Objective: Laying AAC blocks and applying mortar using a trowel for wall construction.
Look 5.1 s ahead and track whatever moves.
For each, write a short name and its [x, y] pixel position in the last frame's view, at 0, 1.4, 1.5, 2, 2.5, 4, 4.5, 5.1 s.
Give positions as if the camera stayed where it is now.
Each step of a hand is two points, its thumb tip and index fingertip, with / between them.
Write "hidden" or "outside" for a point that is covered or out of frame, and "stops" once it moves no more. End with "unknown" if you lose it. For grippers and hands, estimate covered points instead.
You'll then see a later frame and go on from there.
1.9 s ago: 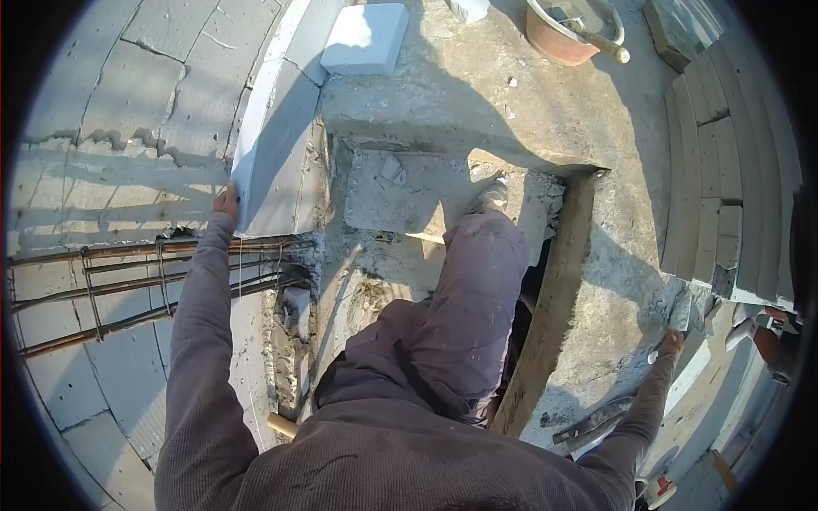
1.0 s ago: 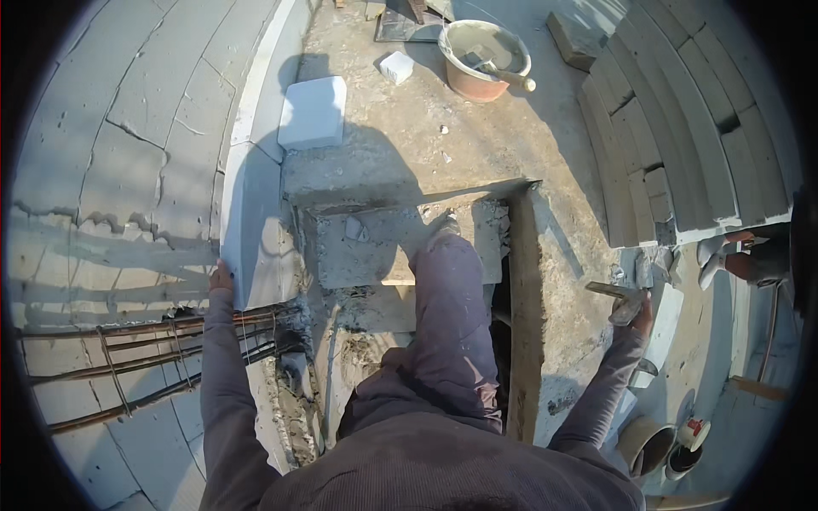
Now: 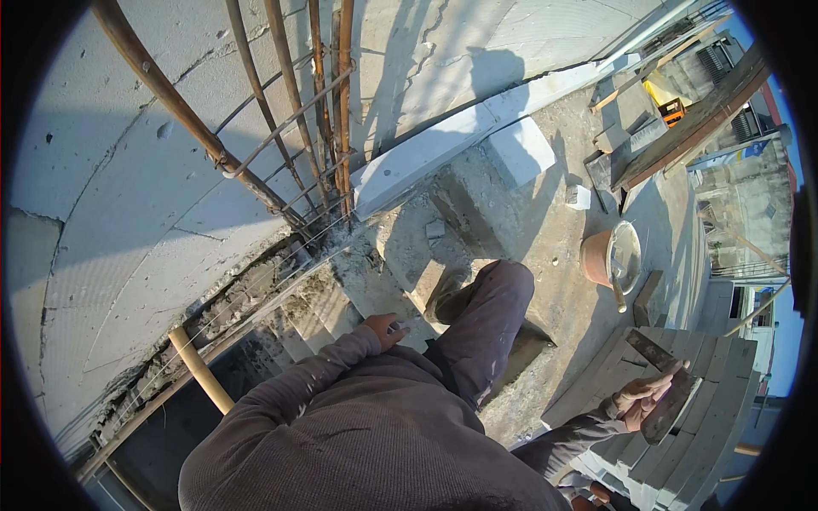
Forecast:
metal hatchet-style masonry hammer: [665, 381] [340, 261] [345, 254] [345, 250] [343, 249] [404, 145] [405, 185] [474, 123]
left hand: [404, 335]/[401, 322] [379, 169]/[361, 150] [386, 172]/[367, 152] [382, 170]/[368, 152] [382, 170]/[366, 154] [351, 122]/[349, 128] [409, 138]/[396, 144] [405, 138]/[388, 142]
right hand: [657, 399]/[681, 360] [354, 244]/[349, 247] [350, 237]/[347, 240] [342, 242]/[341, 241] [348, 236]/[350, 238] [408, 199]/[418, 182] [408, 232]/[417, 222] [472, 169]/[478, 162]

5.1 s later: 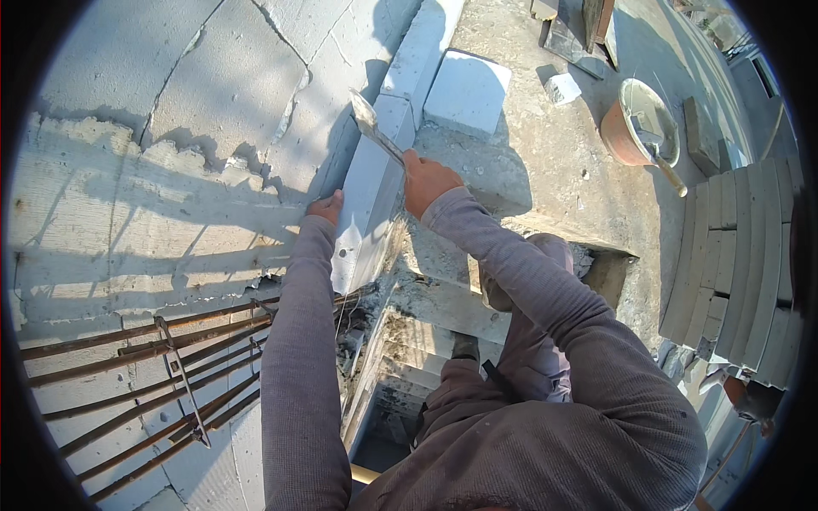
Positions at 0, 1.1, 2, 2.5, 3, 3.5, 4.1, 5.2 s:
metal hatchet-style masonry hammer: [377, 134] [433, 175] [415, 186] [429, 239] [392, 295] [394, 297] [464, 287] [491, 301]
left hand: [343, 190]/[338, 201] [396, 129]/[354, 100] [402, 111]/[366, 101] [406, 105]/[376, 99] [405, 103]/[377, 97] [410, 106]/[383, 102] [334, 254]/[293, 234] [353, 246]/[341, 221]
right hand: [416, 181]/[416, 168] [424, 194]/[421, 195] [410, 205]/[412, 202] [456, 267]/[453, 251] [431, 315]/[419, 302] [437, 316]/[423, 305] [464, 295]/[462, 286] [495, 311]/[492, 312]

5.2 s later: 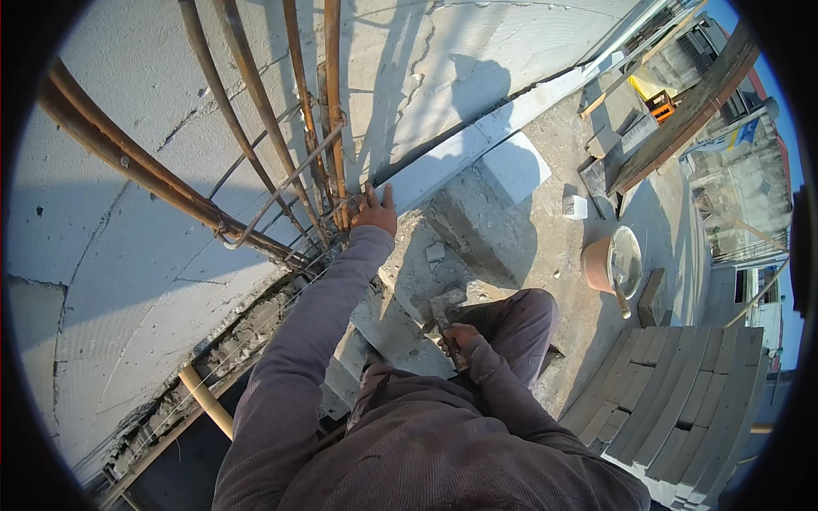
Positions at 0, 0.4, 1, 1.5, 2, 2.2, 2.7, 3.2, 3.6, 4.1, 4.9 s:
metal hatchet-style masonry hammer: [447, 322] [457, 282] [389, 210] [391, 214] [384, 225] [395, 220] [380, 221] [386, 217] [425, 152] [474, 137] [488, 246]
left hand: [383, 209]/[386, 185] [418, 279]/[413, 240] [381, 253]/[364, 237] [385, 254]/[369, 240] [381, 256]/[367, 244] [388, 257]/[373, 242] [382, 258]/[365, 242] [382, 258]/[367, 243] [361, 270]/[349, 245] [367, 261]/[359, 246] [403, 275]/[397, 257]
right hand: [447, 331]/[443, 332] [452, 310]/[450, 306] [403, 249]/[409, 221] [404, 259]/[408, 231] [402, 263]/[408, 238] [406, 264]/[411, 238] [402, 251]/[404, 225] [405, 249]/[405, 225] [433, 201]/[441, 179] [478, 179]/[480, 169] [484, 237]/[485, 235]

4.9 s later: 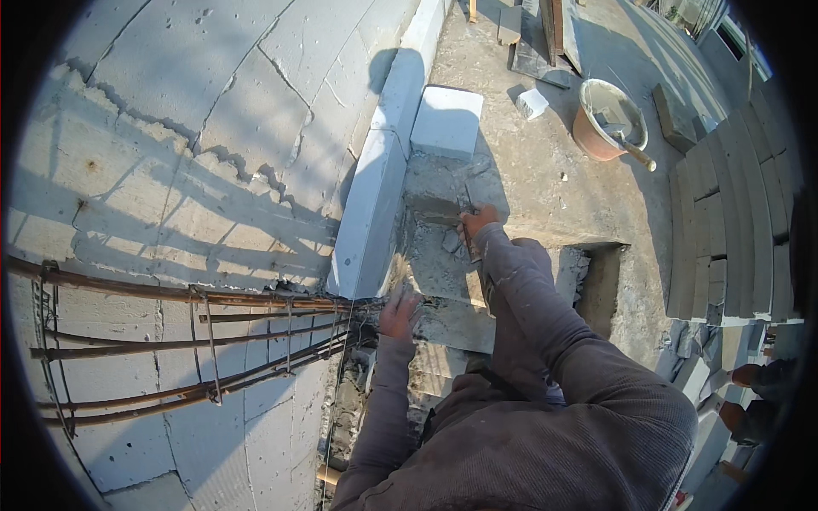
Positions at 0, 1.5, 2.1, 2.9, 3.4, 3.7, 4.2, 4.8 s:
metal hatchet-style masonry hammer: [469, 215] [606, 269] [628, 368] [628, 376] stops
left hand: [411, 299]/[402, 284] [365, 205]/[356, 198] [418, 376]/[415, 368] [417, 374]/[410, 366] [420, 362]/[413, 356] [435, 369]/[432, 371] [438, 382]/[439, 384] [455, 372]/[457, 374]
right hand: [458, 210]/[461, 205] [600, 279]/[597, 280] [612, 384]/[619, 386] [609, 441]/[614, 449] [587, 433]/[595, 442] [610, 392]/[626, 395] [634, 253]/[648, 251] [621, 267]/[620, 267]

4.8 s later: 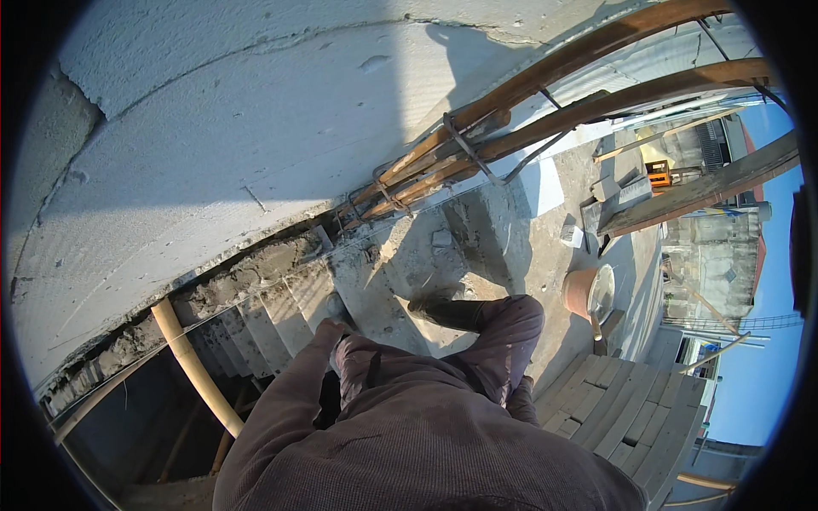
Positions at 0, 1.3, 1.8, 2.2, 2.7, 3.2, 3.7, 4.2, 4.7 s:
wooden-handled mortar trowel: [594, 319] [594, 319] [594, 319] [594, 319] [594, 319] [597, 323] [603, 317] [584, 322] [566, 340]
left hand: [339, 325]/[336, 327] [365, 281]/[361, 277] [382, 267]/[378, 262] [338, 282]/[344, 276] [363, 286]/[360, 282] [342, 311]/[339, 306] [329, 334]/[324, 332] [336, 321]/[331, 317] [325, 327]/[321, 326]
right hand: [521, 370]/[517, 369] [413, 456]/[411, 458] [410, 480]/[411, 484] [422, 464]/[421, 468] [393, 474]/[393, 479] [588, 341]/[598, 343] [601, 326]/[603, 326] [587, 332]/[575, 329] [572, 350]/[559, 351]

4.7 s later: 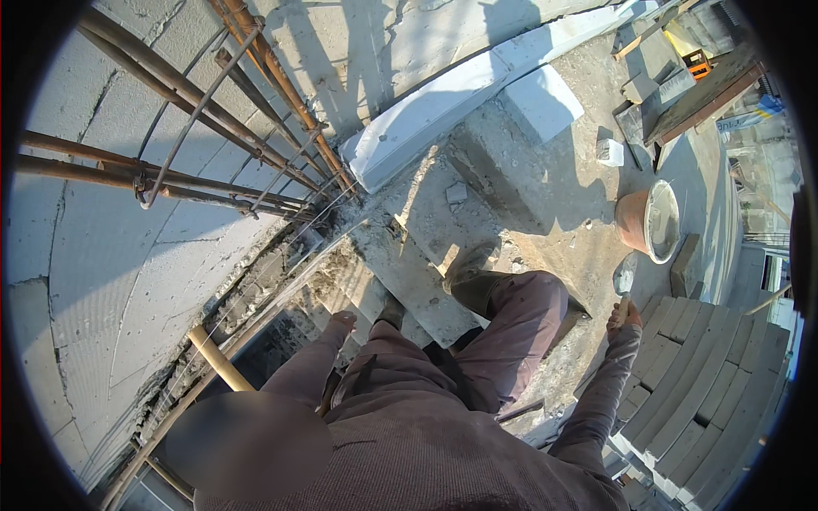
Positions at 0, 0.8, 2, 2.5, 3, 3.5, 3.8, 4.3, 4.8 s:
wooden-handled mortar trowel: [624, 289] [591, 302] [411, 176] [380, 223] [433, 206] [426, 187] [373, 242] [342, 268] [387, 239]
left hand: [355, 315]/[354, 314] [342, 328]/[342, 326] [331, 362]/[335, 358] [326, 345]/[328, 342] [323, 345]/[326, 338] [303, 361]/[303, 351] [306, 352]/[309, 350] [324, 347]/[327, 344] [329, 352]/[334, 351]
right hand: [633, 300]/[618, 303] [570, 315]/[583, 317] [421, 213]/[425, 203] [384, 266]/[390, 263] [424, 227]/[427, 229] [422, 203]/[432, 202] [377, 254]/[390, 247] [351, 288]/[363, 284] [394, 249]/[390, 259]

